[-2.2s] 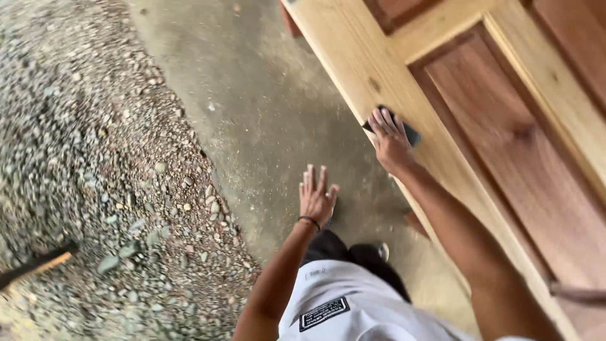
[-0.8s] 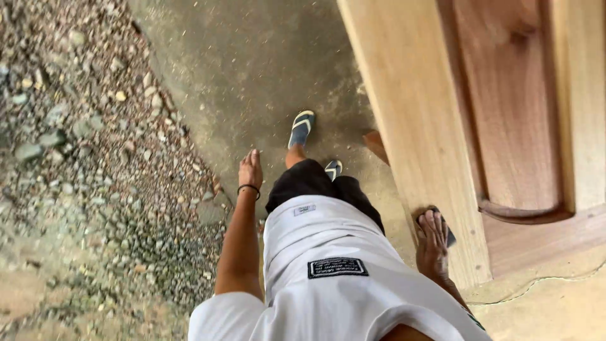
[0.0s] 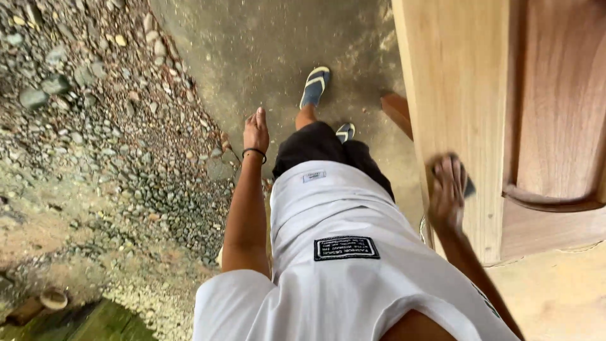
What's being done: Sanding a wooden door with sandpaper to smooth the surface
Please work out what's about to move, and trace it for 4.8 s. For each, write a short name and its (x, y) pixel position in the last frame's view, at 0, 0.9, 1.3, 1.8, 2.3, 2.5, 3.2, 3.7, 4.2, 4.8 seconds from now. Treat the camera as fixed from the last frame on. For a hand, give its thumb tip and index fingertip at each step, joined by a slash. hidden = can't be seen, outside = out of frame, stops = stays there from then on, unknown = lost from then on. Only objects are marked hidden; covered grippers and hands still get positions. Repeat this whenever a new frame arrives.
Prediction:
dark gray sandpaper: (455, 176) (462, 182) (491, 11) (472, 131) (486, 95) (487, 196) (491, 180) outside outside (466, 9)
left hand: (260, 112)/(262, 112) (264, 110)/(266, 116) (250, 113)/(254, 118) (258, 113)/(263, 120) outside outside outside outside outside outside
right hand: (439, 179)/(439, 161) (443, 182)/(444, 166) (438, 14)/outside (448, 134)/(448, 117) (461, 99)/(464, 75) (466, 194)/(470, 180) (470, 180)/(472, 164) outside outside (429, 17)/outside

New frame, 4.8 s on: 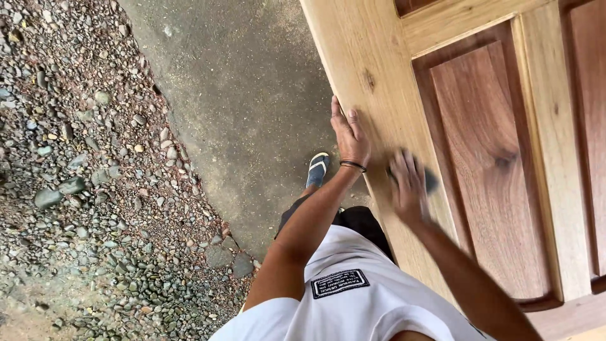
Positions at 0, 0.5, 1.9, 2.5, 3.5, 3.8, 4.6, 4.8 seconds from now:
dark gray sandpaper: (415, 176) (416, 181) (396, 187) (394, 174) (394, 88) (428, 221) (427, 155) (412, 56)
left hand: (351, 114)/(334, 99) (348, 110)/(332, 95) (315, 98)/(341, 85) (311, 98)/(343, 85) (328, 71)/(323, 66) (328, 70)/(321, 67) (326, 68)/(321, 67) (328, 65)/(322, 66)
right hand: (390, 179)/(392, 162) (394, 181)/(388, 161) (373, 197)/(364, 179) (366, 183)/(363, 165) (361, 99)/(361, 73) (397, 221)/(400, 201) (394, 153)/(403, 131) (376, 59)/(389, 33)

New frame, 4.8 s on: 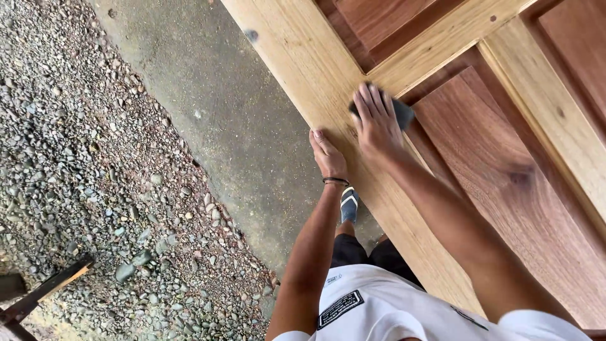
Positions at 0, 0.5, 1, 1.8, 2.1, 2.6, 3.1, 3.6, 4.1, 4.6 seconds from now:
dark gray sandpaper: (383, 109) (374, 84) (375, 91) (410, 171) (380, 105) (376, 118) (452, 212) (442, 185) (445, 188) (465, 145)
right hand: (353, 119)/(357, 97) (346, 86)/(348, 66) (349, 89)/(352, 70) (384, 173)/(383, 152) (352, 113)/(353, 91) (345, 127)/(345, 106) (424, 210)/(429, 189) (416, 178)/(421, 159) (429, 192)/(426, 166) (434, 147)/(443, 126)

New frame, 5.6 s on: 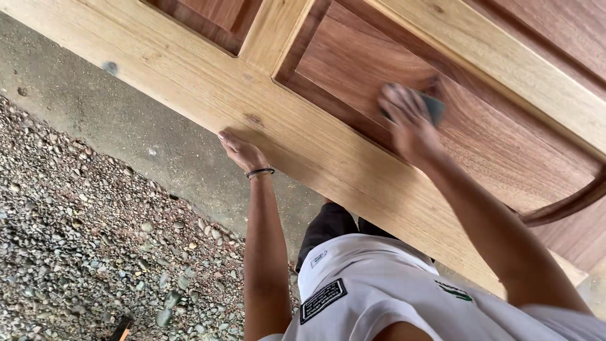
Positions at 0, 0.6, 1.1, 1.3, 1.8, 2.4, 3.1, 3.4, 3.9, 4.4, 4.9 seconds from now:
dark gray sandpaper: (416, 107) (365, 64) (356, 29) (435, 85) (380, 30) (417, 55) (447, 70) (494, 91) (481, 84) (452, 69) (385, 23)
right hand: (384, 117)/(380, 97) (343, 79)/(332, 59) (337, 46)/(326, 24) (406, 92)/(403, 72) (356, 39)/(350, 15) (406, 48)/(407, 31) (430, 55)/(416, 44) (481, 100)/(488, 88) (468, 87)/(480, 82) (443, 69)/(452, 70) (377, 25)/(384, 26)

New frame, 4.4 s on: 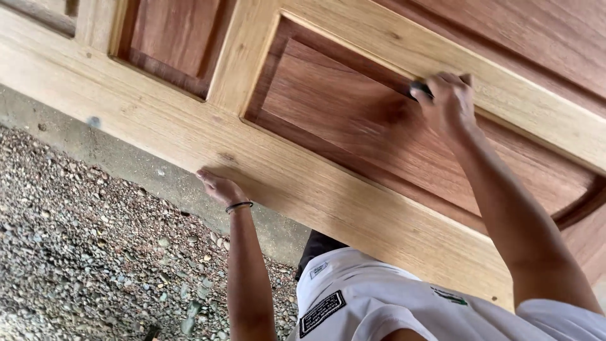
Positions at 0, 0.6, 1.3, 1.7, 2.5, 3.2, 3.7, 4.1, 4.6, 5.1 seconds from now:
dark gray sandpaper: (423, 90) (348, 53) (402, 85) (441, 81) outside (331, 2) (290, 7) (355, 53) (425, 77) (447, 70)
left hand: (200, 174)/(198, 171) (200, 174)/(202, 174) (193, 171)/(184, 174) (207, 79)/(194, 64) (255, 71)/(226, 38) (251, 72)/(224, 39) (250, 72)/(223, 39) (249, 70)/(223, 38) (252, 69)/(229, 39) (336, 39)/(321, 3)
right hand: (414, 91)/(424, 91) (340, 55)/(347, 56) (399, 85)/(404, 83) (421, 97)/(436, 58) (289, 1)/outside (313, 14)/outside (267, 23)/outside (324, 63)/(328, 35) (381, 72)/(386, 49) (414, 69)/(438, 35)

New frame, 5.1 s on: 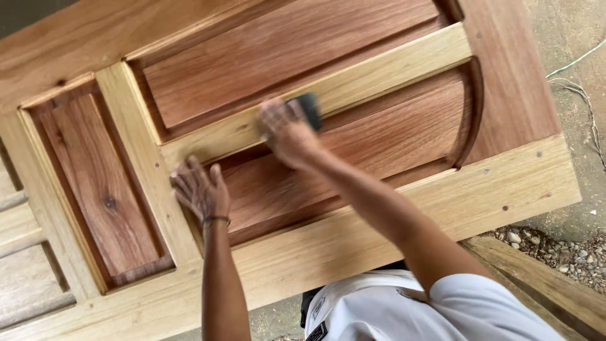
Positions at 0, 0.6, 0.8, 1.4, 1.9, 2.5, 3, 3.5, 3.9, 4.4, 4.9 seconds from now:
dark gray sandpaper: (295, 115) (370, 83) (310, 108) (308, 70) (253, 89) (250, 85) (210, 88) (175, 92) (201, 79) (224, 64) (233, 58)
left hand: (215, 165)/(190, 157) (218, 126)/(192, 120) (244, 119)/(221, 110) (170, 167)/(141, 164) (161, 170)/(136, 167) (159, 172)/(133, 169) stops
right hand: (277, 132)/(268, 106) (340, 98)/(338, 69) (291, 135)/(278, 109) (282, 88)/(276, 81) (236, 113)/(223, 102) (234, 108)/(222, 98) (200, 111)/(186, 102) (169, 115)/(154, 105) (187, 102)/(172, 88) (207, 89)/(194, 74) (216, 80)/(204, 67)

